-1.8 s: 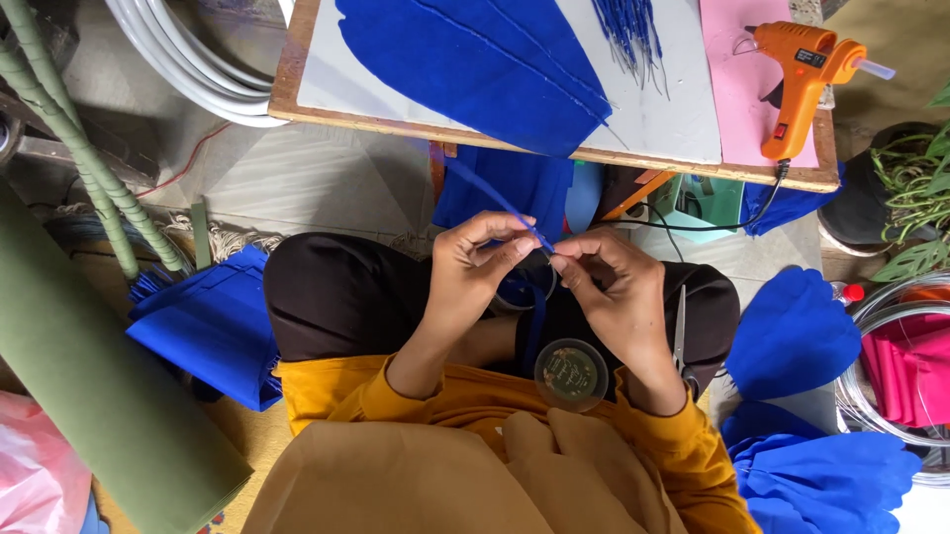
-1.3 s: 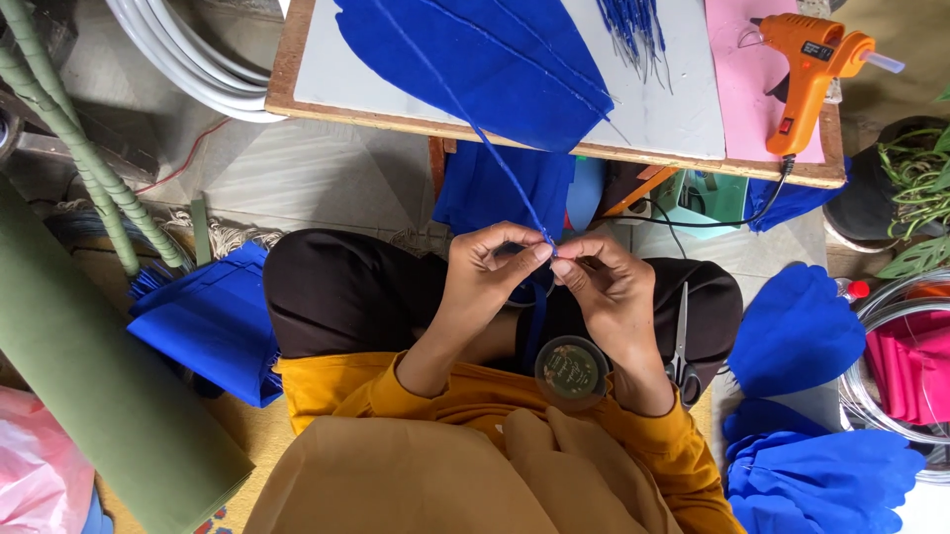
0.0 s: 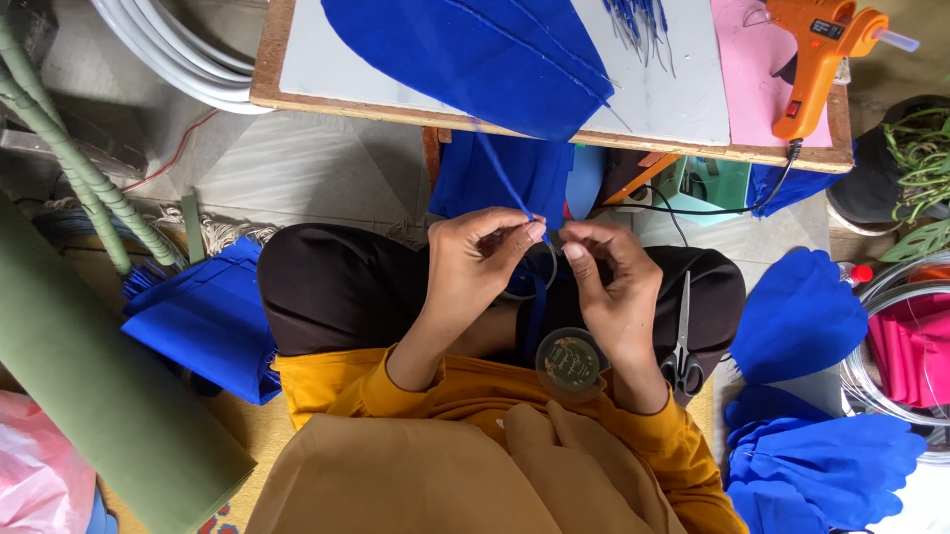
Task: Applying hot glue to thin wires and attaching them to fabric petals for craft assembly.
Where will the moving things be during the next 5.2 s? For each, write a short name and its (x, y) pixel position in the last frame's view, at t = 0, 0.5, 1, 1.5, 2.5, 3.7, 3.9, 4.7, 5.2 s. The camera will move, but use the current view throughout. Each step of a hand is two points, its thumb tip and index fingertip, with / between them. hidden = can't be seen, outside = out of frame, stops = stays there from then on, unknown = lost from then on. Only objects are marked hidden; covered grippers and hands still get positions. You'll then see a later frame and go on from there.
orange hot glue gun: (821, 47) (821, 47) (821, 47) (845, 41) (641, 272) (643, 273) (642, 272) (641, 276) (912, 159)
blue fabric-wrapped wire: (482, 141) (491, 95) (502, 110) (381, 95) (275, 112) (270, 133) (267, 134) (289, 124) (299, 132)
left hand: (541, 226)/(540, 227) (543, 227)/(546, 227) (548, 221)/(544, 219) (517, 198)/(516, 193) (528, 201)/(522, 205) (529, 202)/(526, 207) (528, 202)/(525, 208) (525, 200)/(522, 207) (504, 200)/(500, 197)
right hand: (571, 239)/(569, 224) (555, 239)/(556, 241) (594, 214)/(592, 215) (807, 67)/(816, 65) (597, 280)/(613, 279) (606, 285)/(623, 282) (608, 289)/(626, 286) (608, 289)/(629, 286) (854, 166)/(912, 122)

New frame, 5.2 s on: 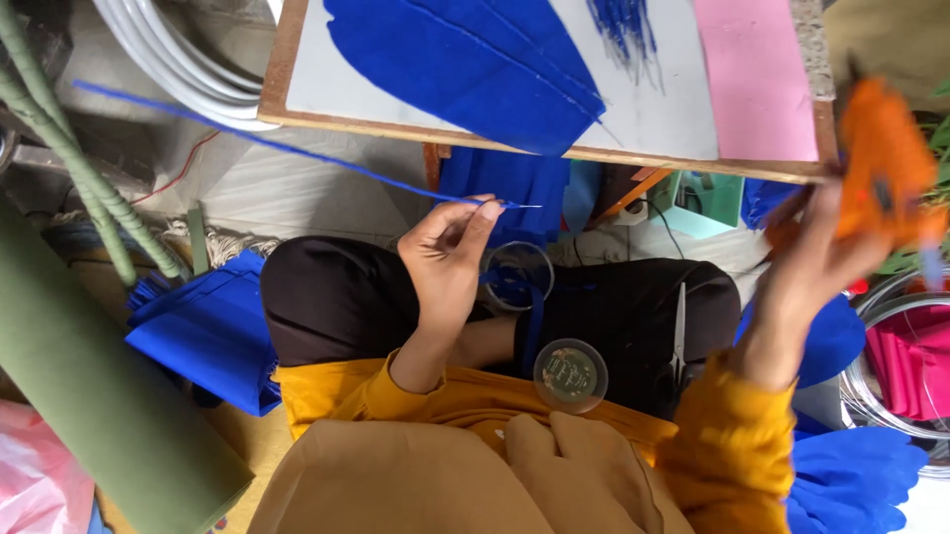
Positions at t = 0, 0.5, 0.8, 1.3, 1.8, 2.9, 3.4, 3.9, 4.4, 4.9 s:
orange hot glue gun: (879, 171) (799, 48) (783, 67) stops
blue fabric-wrapped wire: (297, 150) (314, 119) (353, 116) (414, 127) (501, 114) (369, 132) (352, 168) (371, 187) (363, 205) (371, 206)
left hand: (494, 213)/(490, 210) (509, 213)/(500, 215) (525, 222)/(523, 222) (544, 251)/(544, 243) (546, 252)/(545, 244) (519, 230)/(512, 231) (526, 239)/(517, 242) (525, 246)/(515, 249) (526, 257)/(519, 256) (526, 262)/(522, 258)
right hand: (829, 178)/(880, 136) (760, 80)/(788, 77) (706, 192)/(683, 208) (567, 265)/(560, 268) (565, 266)/(564, 267) (585, 308)/(574, 304) (576, 258)/(565, 227) (631, 291)/(612, 298) (591, 268)/(591, 268) (599, 271)/(655, 230)

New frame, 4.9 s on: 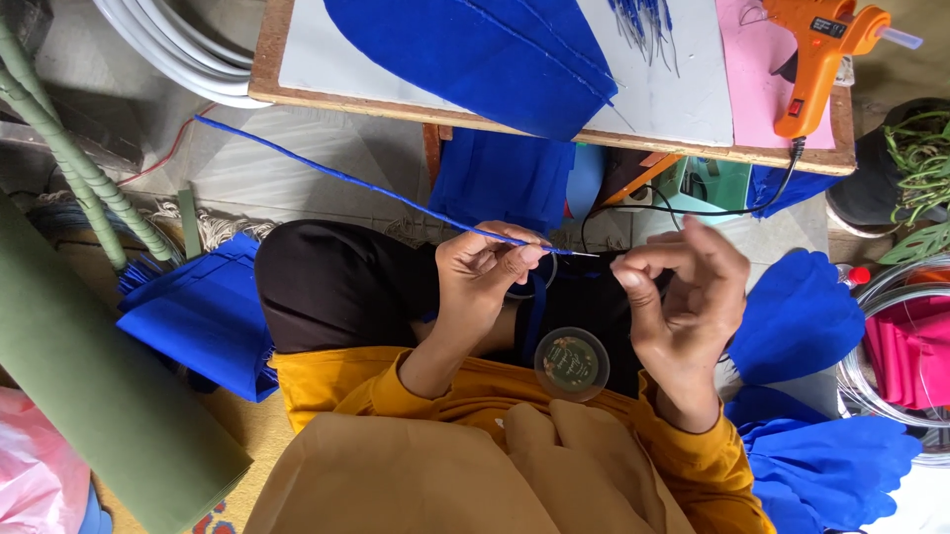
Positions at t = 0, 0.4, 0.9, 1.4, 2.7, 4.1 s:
blue fabric-wrapped wire: (378, 190) (385, 185) (373, 218) (413, 215) (382, 137) hidden
left hand: (540, 251)/(535, 247) (543, 252)/(533, 249) (536, 241)/(524, 248) (512, 224)/(509, 236) (534, 246)/(539, 236) (471, 180)/(491, 169)
right hand: (618, 262)/(680, 220) (611, 254)/(617, 251) (578, 255)/(550, 224) (570, 288)/(588, 298) (568, 270)/(568, 252) (569, 245)/(595, 223)

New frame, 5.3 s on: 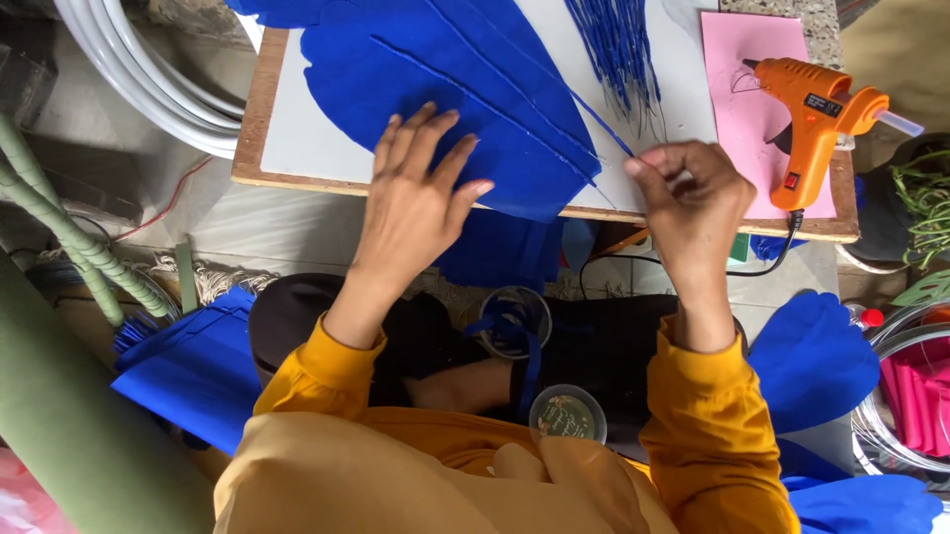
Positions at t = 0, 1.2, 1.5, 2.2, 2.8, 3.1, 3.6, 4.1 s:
blue fabric-wrapped wire: (546, 68) (496, 75) stops
blue fabric-wrapped wire: (487, 105) (487, 105) (487, 105) (483, 105) (536, 104) (536, 124) (547, 108) (540, 105)
left hand: (494, 177)/(475, 142) (509, 151)/(511, 101) (564, 166)/(563, 127) (555, 165)/(559, 123) (547, 230)/(551, 201) (560, 241)/(566, 216) (576, 251)/(570, 222) (568, 247)/(566, 221)
right hand: (628, 155)/(643, 163) (646, 194)/(641, 177) (670, 215)/(675, 192) (603, 216)/(618, 196) (594, 240)/(589, 237) (583, 258)/(578, 254) (573, 261)/(571, 257) (569, 258)/(570, 251)

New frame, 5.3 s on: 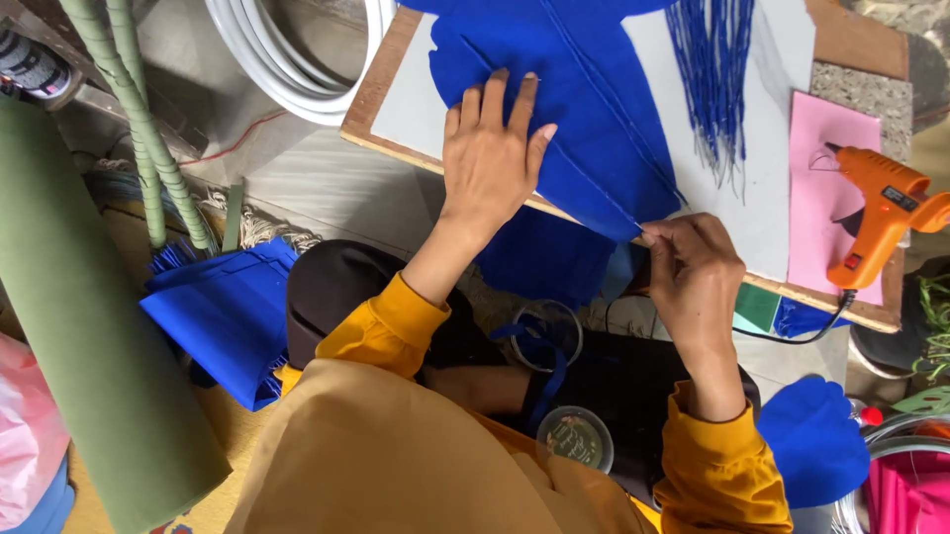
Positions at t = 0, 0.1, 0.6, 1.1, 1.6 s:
blue fabric-wrapped wire: (551, 139) (550, 140) (555, 160) stops
left hand: (551, 120)/(525, 73) (549, 120)/(521, 84) (561, 144)/(522, 98) (561, 150)/(514, 105) (561, 153)/(515, 105)
right hand: (653, 237)/(648, 228) (650, 236)/(645, 227) (661, 243)/(664, 232) (666, 250)/(662, 231) (706, 246)/(691, 227)

